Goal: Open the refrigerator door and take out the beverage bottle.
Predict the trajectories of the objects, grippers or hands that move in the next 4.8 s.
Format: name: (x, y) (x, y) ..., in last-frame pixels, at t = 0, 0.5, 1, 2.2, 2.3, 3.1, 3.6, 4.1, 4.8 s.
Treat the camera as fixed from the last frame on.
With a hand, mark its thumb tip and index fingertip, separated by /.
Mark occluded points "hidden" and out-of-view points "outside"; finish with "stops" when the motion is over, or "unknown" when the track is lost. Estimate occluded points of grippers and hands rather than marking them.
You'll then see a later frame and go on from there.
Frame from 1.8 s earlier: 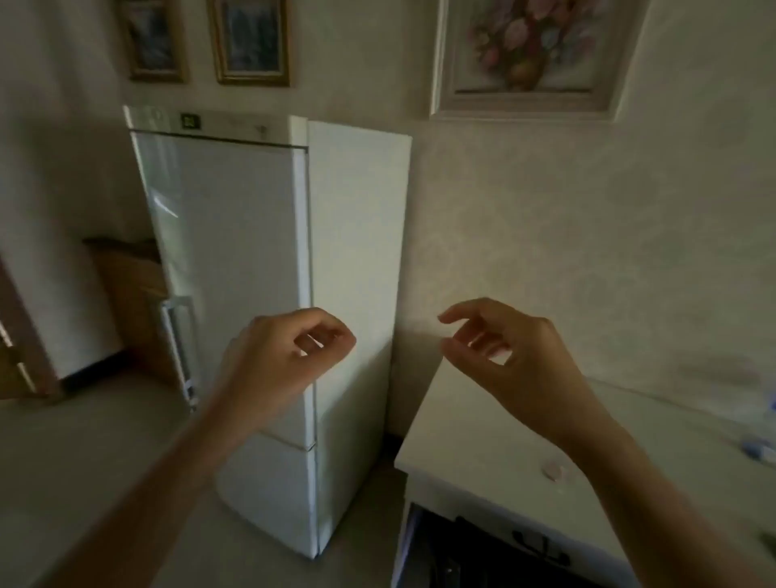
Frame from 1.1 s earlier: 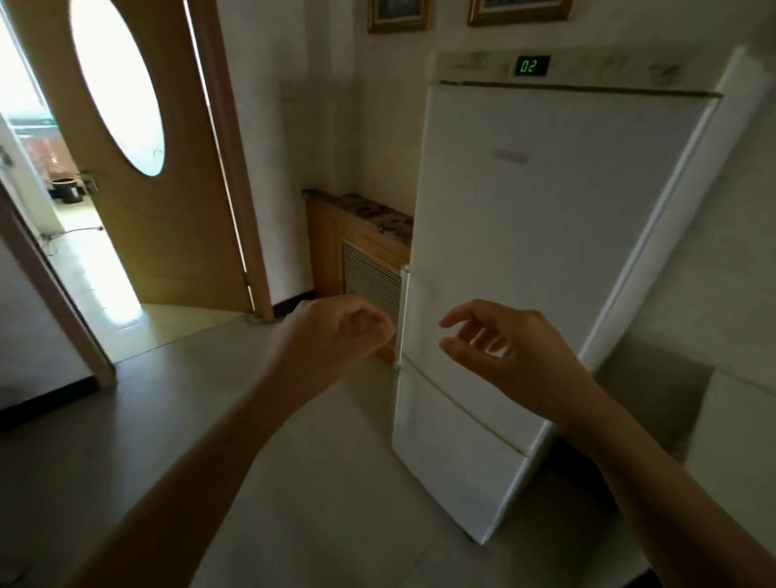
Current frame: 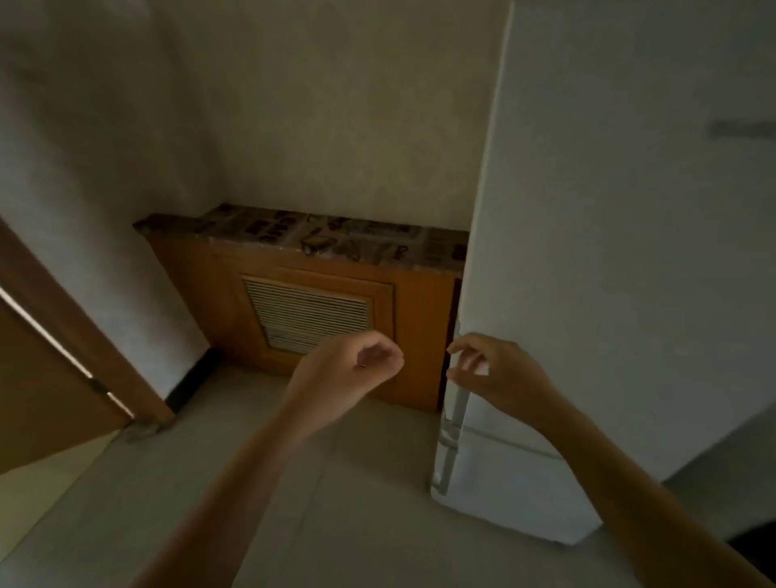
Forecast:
white refrigerator door: (606, 242) (653, 235) (685, 254) outside outside outside outside (682, 453) (682, 453)
clear bottle of dark red beverage: hidden hidden hidden (475, 264) (475, 264) outside outside hidden hidden
white bottle cap: hidden hidden hidden (474, 211) (474, 211) outside outside hidden hidden
left hand: (406, 359)/(408, 360) (432, 297)/(433, 263) (476, 234)/(478, 220) (577, 453)/(597, 397) (620, 466)/(650, 433) outside outside unknown
right hand: (444, 371)/(444, 351) (445, 344)/(456, 343) (448, 308)/(436, 316) (538, 443)/(544, 470) (563, 475)/(588, 491) unknown

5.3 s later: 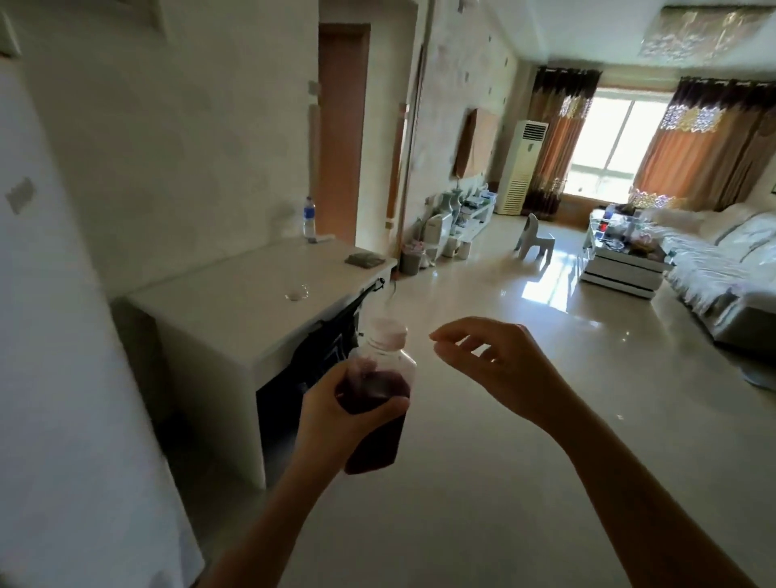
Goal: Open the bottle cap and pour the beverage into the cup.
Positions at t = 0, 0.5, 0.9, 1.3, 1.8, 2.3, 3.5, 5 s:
clear bottle of dark red beverage: (377, 402) (390, 275) (358, 251) (326, 238) (302, 224) (293, 221) (287, 228) (286, 260)
white bottle cap: (387, 333) (387, 247) (355, 225) (325, 219) (299, 201) (290, 192) (291, 196) (300, 273)
left hand: (408, 407)/(377, 366) (397, 295)/(375, 281) (368, 256)/(344, 252) (333, 248)/(318, 236) (310, 224)/(292, 220) (297, 225)/(286, 215) (294, 228)/(279, 223) (293, 267)/(279, 263)
right hand: (437, 344)/(428, 337) (432, 274)/(428, 279) (390, 240)/(388, 245) (331, 216)/(322, 214) (290, 202)/(290, 204) (284, 197)/(280, 196) (290, 202)/(272, 200) (301, 273)/(312, 274)

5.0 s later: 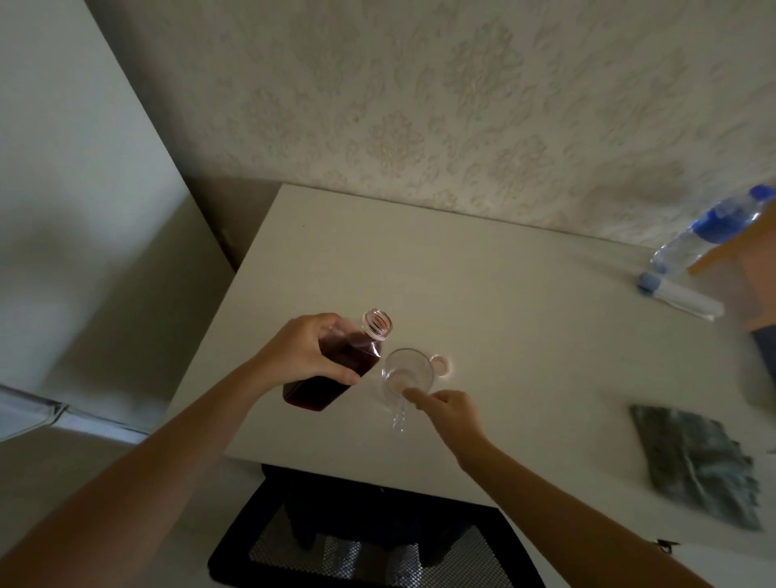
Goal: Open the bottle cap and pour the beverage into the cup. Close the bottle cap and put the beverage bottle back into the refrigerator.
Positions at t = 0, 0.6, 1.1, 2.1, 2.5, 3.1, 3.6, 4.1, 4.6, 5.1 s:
clear bottle of dark red beverage: (336, 366) (325, 375) (312, 308) (318, 300) (316, 302) (336, 316) (328, 343) (328, 352) (333, 354) (339, 356)
clear glass cup with handle: (406, 376) (409, 372) (420, 310) (422, 308) (419, 310) (416, 304) (396, 334) (399, 341) (409, 350) (409, 350)
left hand: (357, 384)/(356, 340) (354, 397)/(349, 345) (341, 334)/(347, 283) (343, 335)/(355, 286) (341, 335)/(355, 287) (366, 337)/(358, 287) (344, 359)/(326, 327) (345, 367)/(322, 335) (351, 371)/(326, 338) (356, 373)/(333, 337)
right hand: (404, 391)/(423, 415) (414, 401)/(402, 409) (446, 335)/(437, 354) (452, 329)/(449, 353) (451, 328)/(448, 354) (442, 327)/(432, 346) (414, 356)/(406, 372) (414, 366)/(407, 376) (447, 347)/(452, 336) (438, 374)/(428, 359)

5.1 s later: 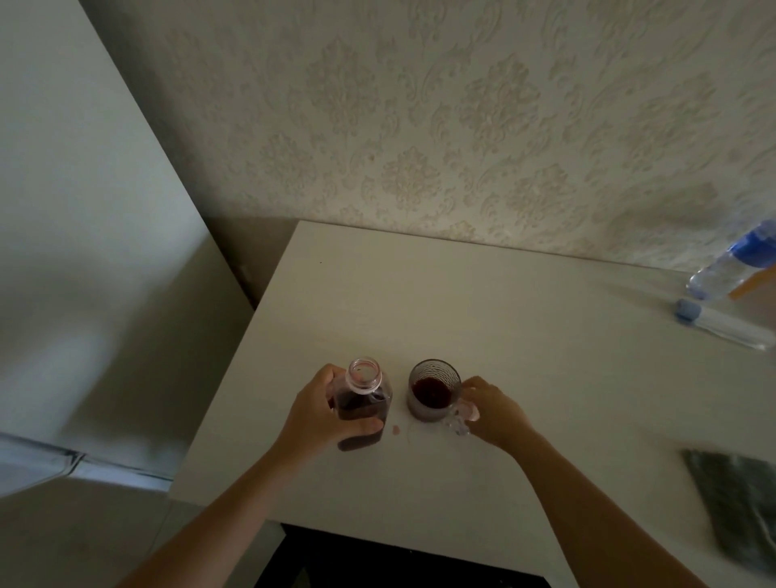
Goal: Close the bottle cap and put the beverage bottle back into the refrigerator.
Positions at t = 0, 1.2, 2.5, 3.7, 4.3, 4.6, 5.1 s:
clear bottle of dark red beverage: (361, 407) (423, 384) (387, 388) hidden hidden hidden hidden
white bottle cap: (467, 411) (473, 300) (424, 271) hidden hidden hidden hidden
left hand: (380, 427)/(354, 385) (447, 402)/(436, 325) (433, 391)/(412, 307) unknown
right hand: (466, 418)/(454, 401) (464, 330)/(434, 278) (392, 227)/(405, 251) unknown

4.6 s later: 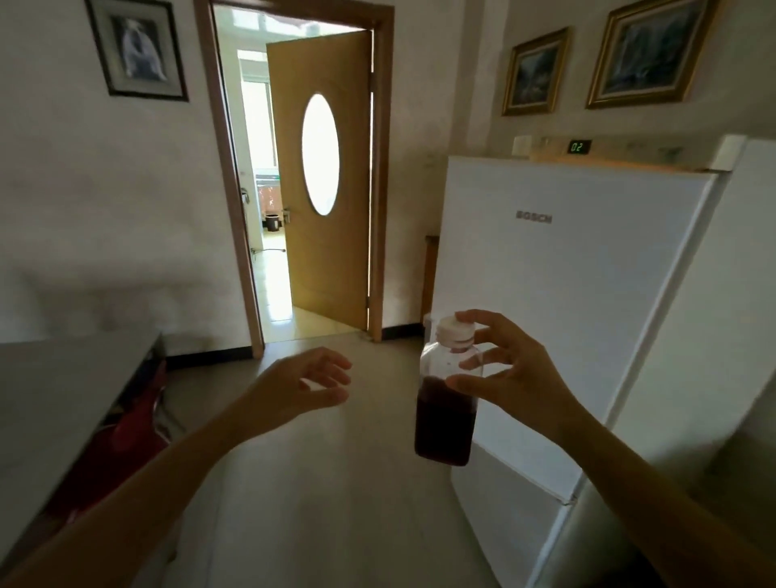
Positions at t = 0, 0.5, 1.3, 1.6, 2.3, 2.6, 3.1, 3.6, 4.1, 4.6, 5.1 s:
white refrigerator door: (552, 315) (552, 315) (552, 315) (552, 315) (552, 315) (552, 315) (470, 263) (475, 235) (475, 235) (468, 245) (469, 279)
clear bottle of dark red beverage: (447, 396) (354, 292) (367, 244) (389, 235) (448, 232) (465, 242) (481, 246) (479, 279) (472, 278) (464, 280) (464, 280)
white bottle cap: (456, 331) (356, 254) (379, 223) (403, 218) (472, 220) (489, 229) (495, 230) (486, 253) (479, 249) (465, 230) (452, 212)
left hand: (353, 394)/(353, 368) (315, 293)/(317, 280) (340, 240)/(345, 235) (374, 231)/(380, 228) (455, 231)/(460, 229) (465, 234)/(479, 238) (487, 257)/(504, 244) (486, 280)/(497, 271) (476, 275)/(492, 269) (451, 231)/(460, 221) (428, 227)/(439, 216)
right hand: (448, 380)/(457, 319) (347, 272)/(352, 243) (363, 233)/(369, 211) (384, 226)/(394, 206) (448, 220)/(463, 207) (465, 231)/(481, 217) (483, 238)/(491, 220) (481, 256)/(486, 241) (468, 253)/(473, 239) (420, 212)/(420, 200) (423, 214)/(424, 200)

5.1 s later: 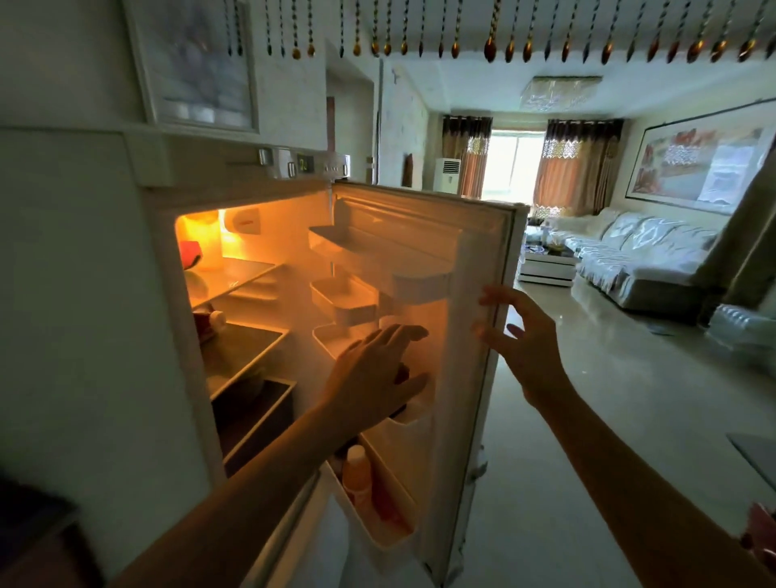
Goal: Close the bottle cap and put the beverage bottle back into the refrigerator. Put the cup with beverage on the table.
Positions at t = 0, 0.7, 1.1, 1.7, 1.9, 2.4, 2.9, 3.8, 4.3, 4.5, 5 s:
white refrigerator door: (412, 352) (316, 369) (289, 367) (264, 356) (264, 356) (264, 356) (264, 356) hidden hidden hidden hidden
left hand: (429, 373)/(424, 331) (302, 319)/(293, 259) (205, 293)/(202, 245) (309, 302)/(304, 290) (386, 298)/(381, 282) (464, 292)/(456, 278) (445, 277)/(438, 273) (383, 288)/(377, 288) (367, 295)/(362, 296) stops
right hand: (467, 328)/(481, 293) (294, 336)/(325, 273) (196, 331)/(240, 268) (301, 326)/(303, 304) (403, 322)/(402, 310) (507, 301)/(497, 278) (483, 270)/(474, 257) (391, 278)/(386, 276) (365, 298)/(362, 301) (362, 301)/(361, 306) (362, 296)/(362, 298)

